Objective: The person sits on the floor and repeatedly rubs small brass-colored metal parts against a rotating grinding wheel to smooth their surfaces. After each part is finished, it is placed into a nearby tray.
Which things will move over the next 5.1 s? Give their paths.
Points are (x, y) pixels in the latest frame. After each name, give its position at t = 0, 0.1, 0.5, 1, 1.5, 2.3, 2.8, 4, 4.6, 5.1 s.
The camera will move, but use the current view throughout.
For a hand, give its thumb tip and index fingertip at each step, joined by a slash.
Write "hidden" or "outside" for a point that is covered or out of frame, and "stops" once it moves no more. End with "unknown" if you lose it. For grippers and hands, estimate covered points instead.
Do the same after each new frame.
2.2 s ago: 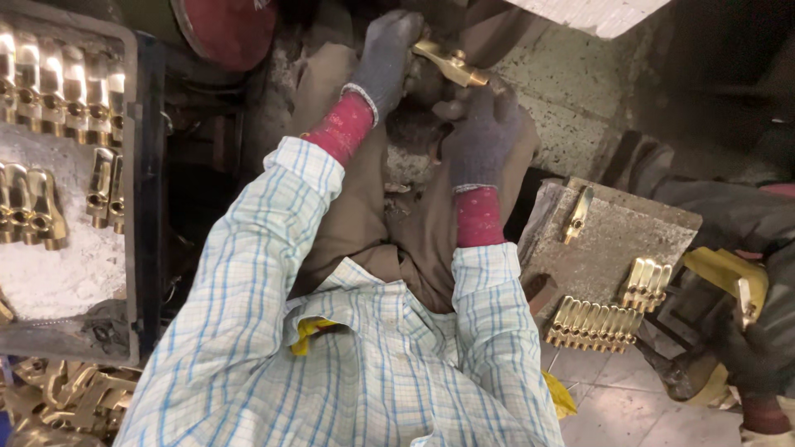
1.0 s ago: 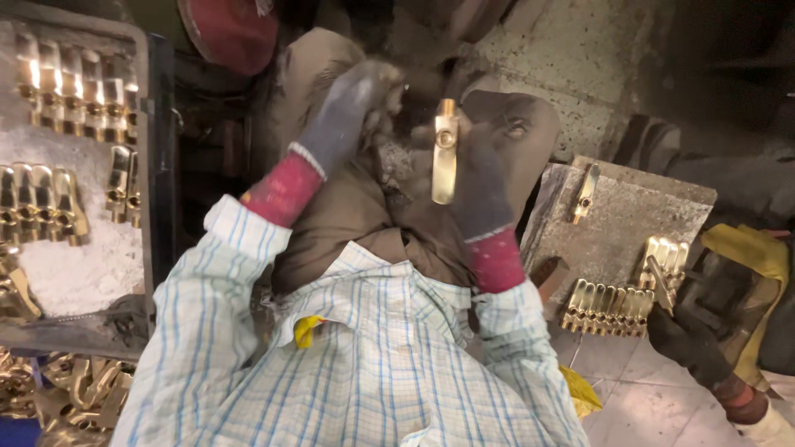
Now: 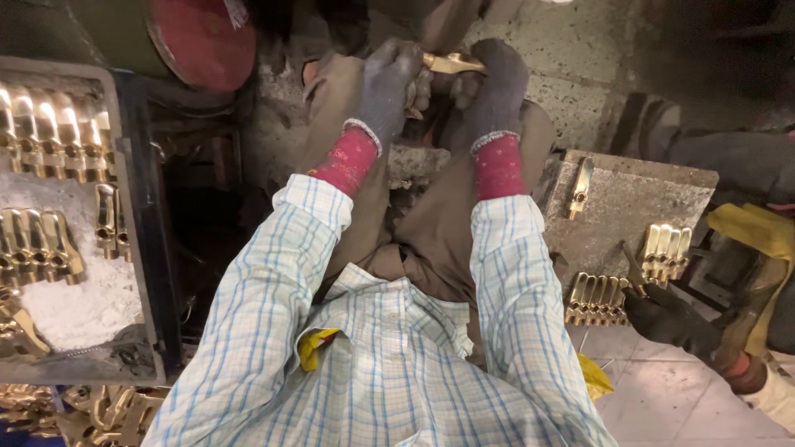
brass tap body: (453, 65) (457, 66) (451, 74) (442, 91) (447, 88) (426, 69) (443, 80) (444, 90) (445, 80) (423, 55)
left hand: (415, 50)/(423, 56) (413, 51)/(423, 58) (411, 55)/(431, 72) (402, 56)/(412, 71) (425, 73)/(437, 79) (407, 52)/(421, 69) (411, 65)/(418, 50) (419, 57)/(441, 66) (428, 90)/(427, 66) (411, 63)/(408, 37)
right hand: (477, 53)/(478, 52) (481, 58)/(483, 57) (494, 66)/(493, 64) (456, 125)/(456, 122) (437, 98)/(437, 94) (430, 91)/(427, 84) (452, 102)/(463, 80) (453, 99)/(452, 93) (438, 119)/(443, 94) (446, 81)/(440, 78)

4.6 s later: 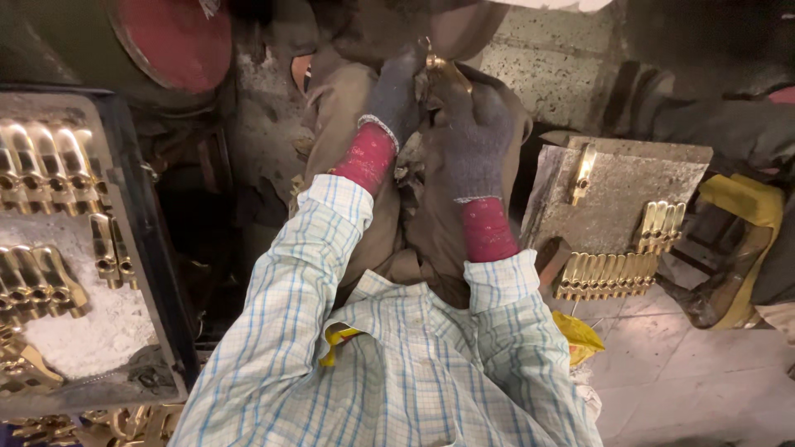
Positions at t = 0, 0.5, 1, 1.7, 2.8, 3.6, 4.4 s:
brass tap body: (445, 68) (420, 42) (438, 54) (434, 53) (403, 45) (446, 146) (444, 59)
left hand: (426, 78)/(423, 53) (407, 51)/(403, 23) (389, 36)/(409, 42) (389, 27)/(402, 48) (375, 16)/(383, 44) (382, 84)/(396, 73) (419, 37)/(429, 50)
right hand: (440, 110)/(445, 83) (447, 69)/(440, 66) (474, 58)/(474, 32) (463, 53)/(465, 41) (425, 68)/(444, 38) (434, 153)/(425, 128) (431, 70)/(426, 83)

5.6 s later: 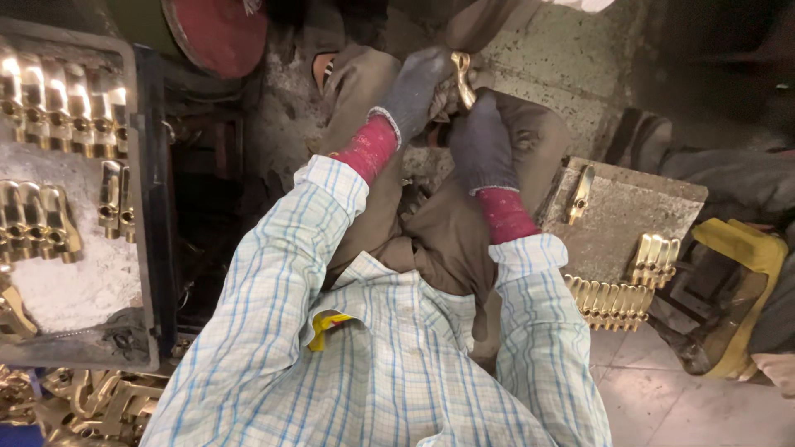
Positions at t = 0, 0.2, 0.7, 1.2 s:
brass tap body: (463, 79) (454, 87) (458, 90) (446, 100)
left hand: (449, 57)/(464, 61) (442, 54)/(454, 62) (443, 64)/(450, 95) (436, 71)/(445, 81)
right hand: (465, 117)/(474, 101) (443, 125)/(462, 115) (455, 118)/(454, 119) (434, 142)/(435, 141)

